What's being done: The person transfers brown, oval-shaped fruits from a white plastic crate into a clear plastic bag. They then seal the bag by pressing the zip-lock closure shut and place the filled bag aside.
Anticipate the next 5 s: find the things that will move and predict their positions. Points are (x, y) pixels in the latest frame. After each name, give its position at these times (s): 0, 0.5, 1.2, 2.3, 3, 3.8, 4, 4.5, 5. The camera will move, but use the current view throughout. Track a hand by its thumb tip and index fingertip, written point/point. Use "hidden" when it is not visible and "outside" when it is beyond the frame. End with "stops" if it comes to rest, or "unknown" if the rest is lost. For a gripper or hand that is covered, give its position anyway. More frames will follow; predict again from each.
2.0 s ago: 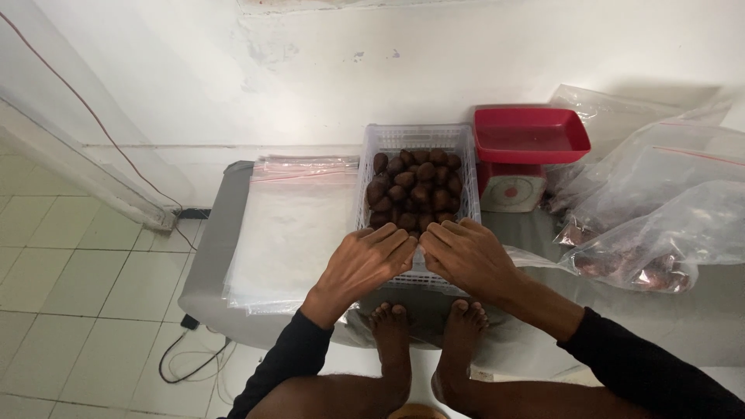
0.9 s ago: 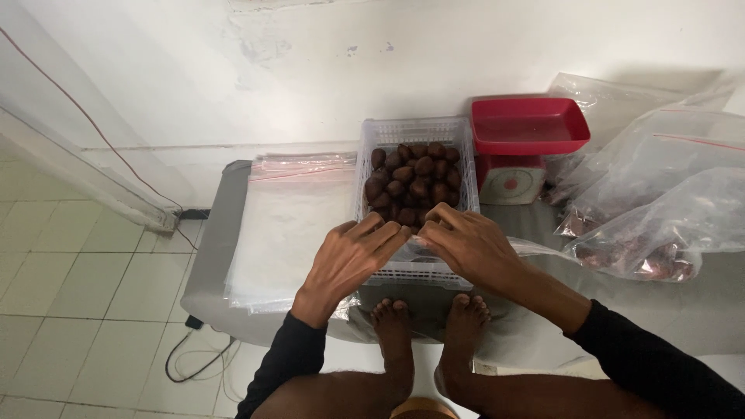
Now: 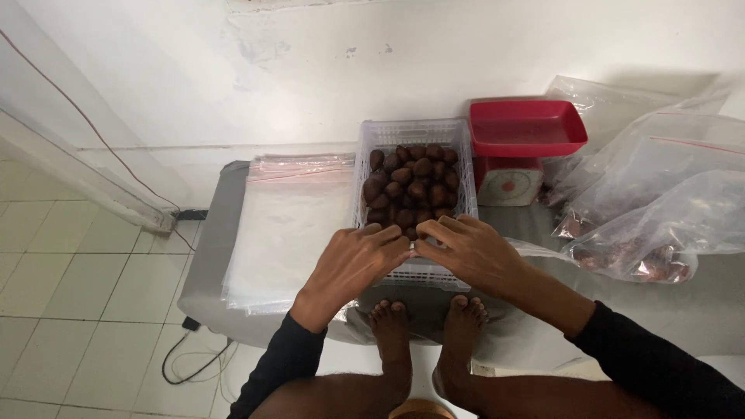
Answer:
left hand: (401, 249)/(410, 250) (390, 240)/(405, 242) (382, 235)/(395, 243) (355, 235)/(372, 236) (378, 236)/(391, 243) (379, 237)/(391, 244) (381, 238)/(391, 245) (381, 242)/(389, 250) (373, 248)/(379, 252)
right hand: (439, 242)/(413, 243) (436, 237)/(425, 237) (428, 236)/(425, 236) (466, 221)/(455, 230) (424, 238)/(421, 235) (431, 238)/(422, 234) (429, 231)/(424, 234) (436, 229)/(431, 240) (439, 231)/(436, 236)

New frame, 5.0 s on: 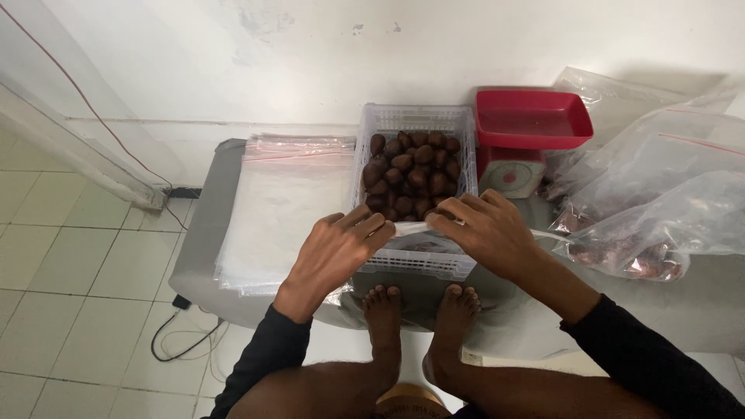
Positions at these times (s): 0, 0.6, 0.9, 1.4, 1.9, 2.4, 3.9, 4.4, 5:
clear zip-lock bag of fruit: (417, 240) (423, 235) (426, 227) (427, 220) (417, 214) (415, 206) (412, 221) stops
left hand: (376, 233)/(383, 237) (345, 224)/(357, 231) (352, 216)/(362, 223) (331, 204)/(344, 213) (334, 186)/(330, 190) (324, 175)/(334, 180) (331, 212)/(334, 193) (330, 210)/(337, 200) (327, 205)/(335, 198)
right hand: (443, 219)/(441, 224) (471, 202)/(470, 209) (485, 185)/(492, 195) (546, 182)/(531, 173) (546, 166)/(538, 167) (522, 171)/(522, 178) (502, 205)/(498, 191) (510, 203)/(503, 197) (513, 199)/(504, 193)

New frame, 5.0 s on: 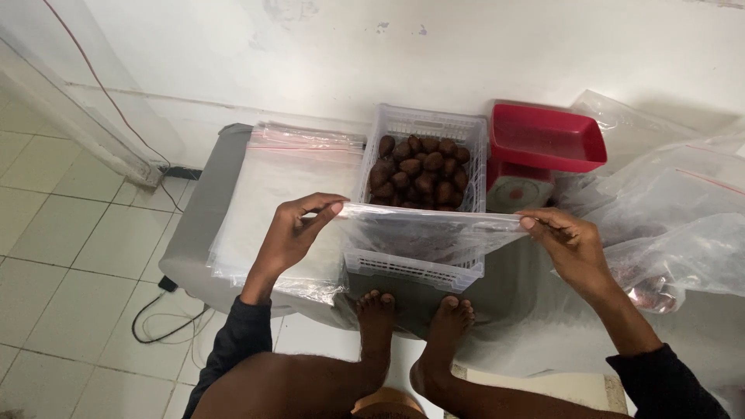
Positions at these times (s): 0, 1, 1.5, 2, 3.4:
clear zip-lock bag of fruit: (426, 234) (426, 237) (427, 236) (425, 230) (439, 219)
left hand: (339, 205)/(348, 199) (342, 228)/(345, 207) (345, 227)/(346, 207) (345, 222)/(345, 197) (383, 200)/(398, 175)
right hand: (527, 218)/(518, 212) (513, 242)/(512, 220) (514, 238)/(513, 217) (513, 232)/(515, 210) (519, 207)/(519, 199)

